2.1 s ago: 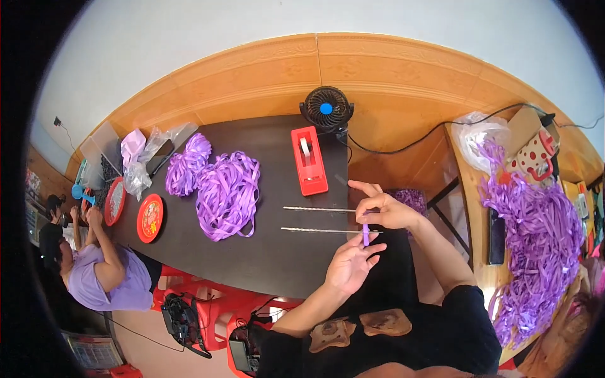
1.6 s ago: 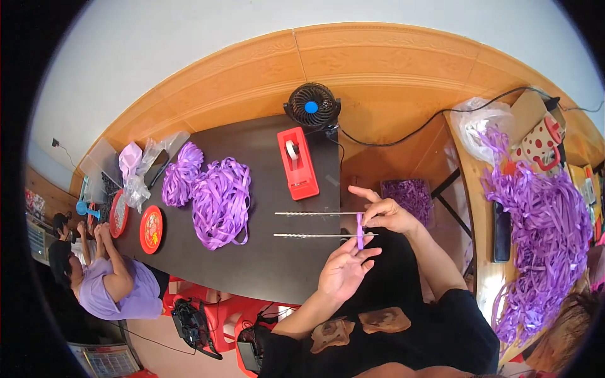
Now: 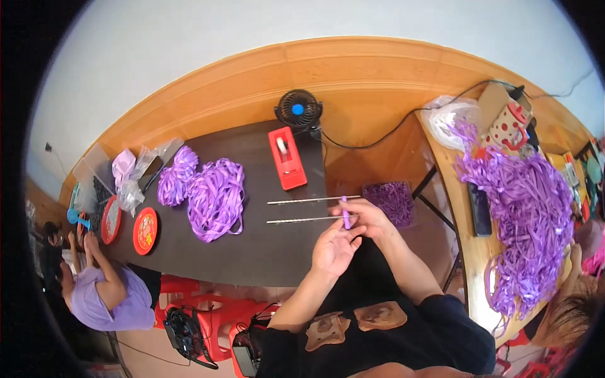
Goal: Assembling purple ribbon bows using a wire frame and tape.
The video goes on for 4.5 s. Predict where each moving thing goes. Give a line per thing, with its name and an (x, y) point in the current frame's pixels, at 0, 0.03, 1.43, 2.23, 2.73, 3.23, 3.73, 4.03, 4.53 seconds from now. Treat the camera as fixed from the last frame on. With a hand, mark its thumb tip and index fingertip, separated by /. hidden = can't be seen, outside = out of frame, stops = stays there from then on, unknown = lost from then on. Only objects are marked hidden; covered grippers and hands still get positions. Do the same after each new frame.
loose pile of purple ribbon loops: (216, 199) (216, 199) (215, 201) (254, 219) (220, 218) (240, 219) (224, 214) (229, 214) (230, 218)
purple ribbon loop: hidden hidden hidden (319, 248) (334, 226) (345, 229) (340, 216) (331, 213) (353, 218)
left hand: (340, 231)/(350, 216) (340, 231)/(350, 217) (243, 237)/(239, 232) (256, 251)/(253, 241) (167, 188)/(167, 186) (205, 206)/(197, 191) (237, 222)/(238, 219) (243, 227)/(243, 225) (210, 222)/(208, 215)
right hand: (344, 203)/(338, 211) (343, 202)/(337, 209) (400, 225)/(398, 221) (329, 251)/(326, 251) (374, 229)/(367, 233) (375, 224)/(369, 229) (395, 207)/(388, 220) (371, 217)/(364, 226) (393, 215)/(388, 221)

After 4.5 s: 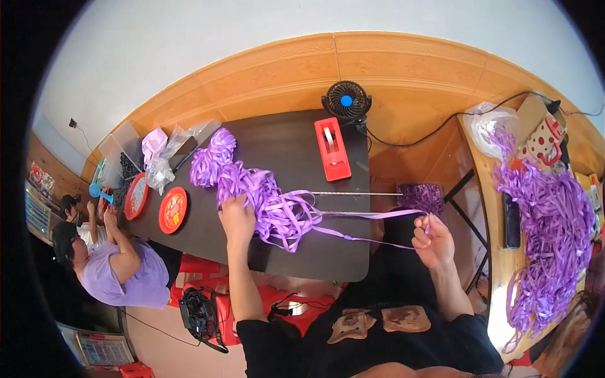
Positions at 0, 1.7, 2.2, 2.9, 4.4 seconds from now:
purple ribbon loop: (393, 216) (440, 246) (448, 230) (415, 241) (385, 205)
left hand: (243, 207)/(242, 200) (402, 271)/(409, 270) (430, 262)/(427, 237) (412, 264)/(417, 268) (387, 216)/(390, 209)
right hand: (433, 217)/(427, 223) (489, 212)/(483, 198) (467, 225)/(459, 203) (424, 246)/(418, 236) (380, 184)/(378, 176)

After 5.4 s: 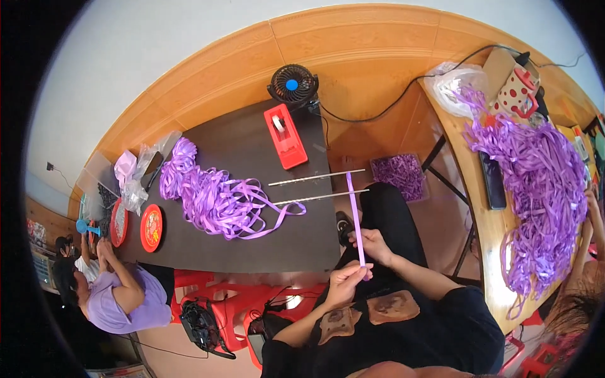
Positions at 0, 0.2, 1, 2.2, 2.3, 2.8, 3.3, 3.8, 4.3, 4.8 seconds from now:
purple ribbon loop: (356, 223) (355, 221) (355, 223) (354, 222) (355, 222) (355, 219) (353, 184) (349, 172) (353, 190) (356, 200)
left hand: (363, 271)/(370, 266) (361, 272)/(369, 265) (360, 248)/(355, 242) (358, 251)/(355, 247) (358, 252)/(355, 248) (354, 253)/(356, 247) (365, 228)/(370, 219) (354, 195)/(351, 186) (352, 189)/(355, 184) (360, 217)/(364, 213)
right hand: (355, 236)/(349, 237) (356, 254)/(350, 256) (356, 283)/(354, 280) (375, 227)/(371, 219) (367, 229)/(359, 221) (362, 237)/(356, 228) (355, 161)/(350, 160) (343, 159)/(341, 163) (352, 195)/(347, 194) (368, 247)/(365, 247)

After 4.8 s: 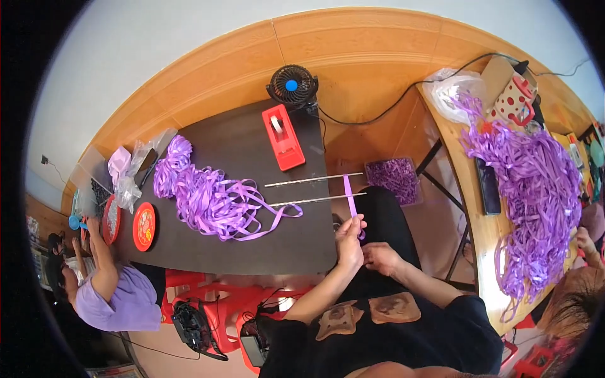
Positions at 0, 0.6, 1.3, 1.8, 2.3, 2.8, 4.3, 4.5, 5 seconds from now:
purple ribbon loop: (352, 203) (350, 203) (350, 213) (348, 212) (352, 212) (348, 179) (345, 188) stops
left hand: (356, 220)/(360, 217) (355, 220)/(359, 215) (354, 244)/(359, 241) (350, 243)/(357, 242) (360, 257)/(367, 252) (360, 219)/(361, 209) (355, 213)/(354, 203) (346, 210)/(349, 199) (326, 194)/(354, 195)
right hand: (363, 250)/(360, 251) (362, 256)/(359, 244) (360, 268)/(353, 253) (364, 234)/(357, 223) (359, 236)/(353, 226) (350, 163)/(346, 164) (347, 204)/(343, 206) stops

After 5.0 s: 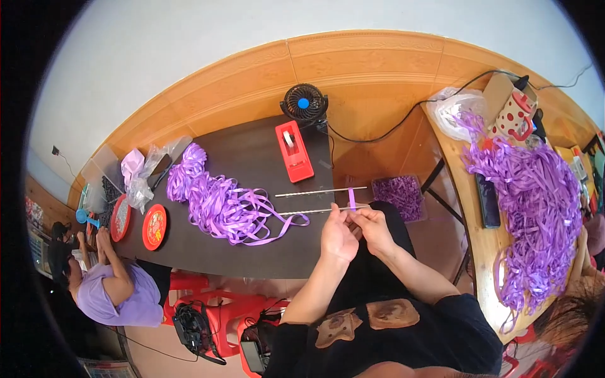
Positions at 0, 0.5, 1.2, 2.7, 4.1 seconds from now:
purple ribbon loop: (352, 200) (352, 204) (355, 214) (353, 204) (353, 205)
left hand: (331, 206)/(358, 208) (330, 205)/(355, 209) (337, 206)/(360, 209) (333, 208)/(358, 210) (341, 214)/(356, 211)
right hand: (352, 216)/(346, 220) (366, 190)/(364, 188) (297, 156)/(298, 160) (357, 203)/(360, 206) (358, 204)/(359, 206)

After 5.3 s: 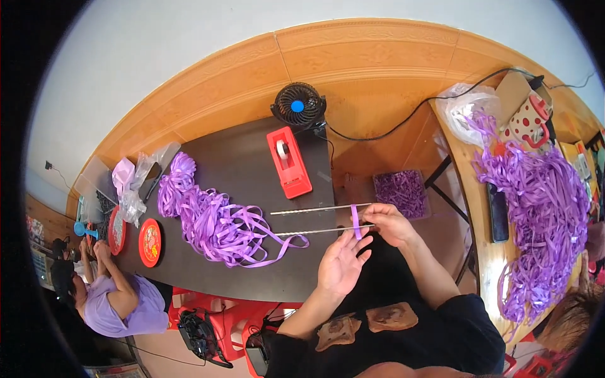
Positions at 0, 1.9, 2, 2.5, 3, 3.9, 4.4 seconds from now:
right hand: (368, 217)/(363, 216) (351, 230)/(357, 220) (351, 230)/(357, 220) (385, 190)/(380, 190) (366, 216)/(365, 218) (355, 218)/(348, 208) (358, 217)/(356, 195)

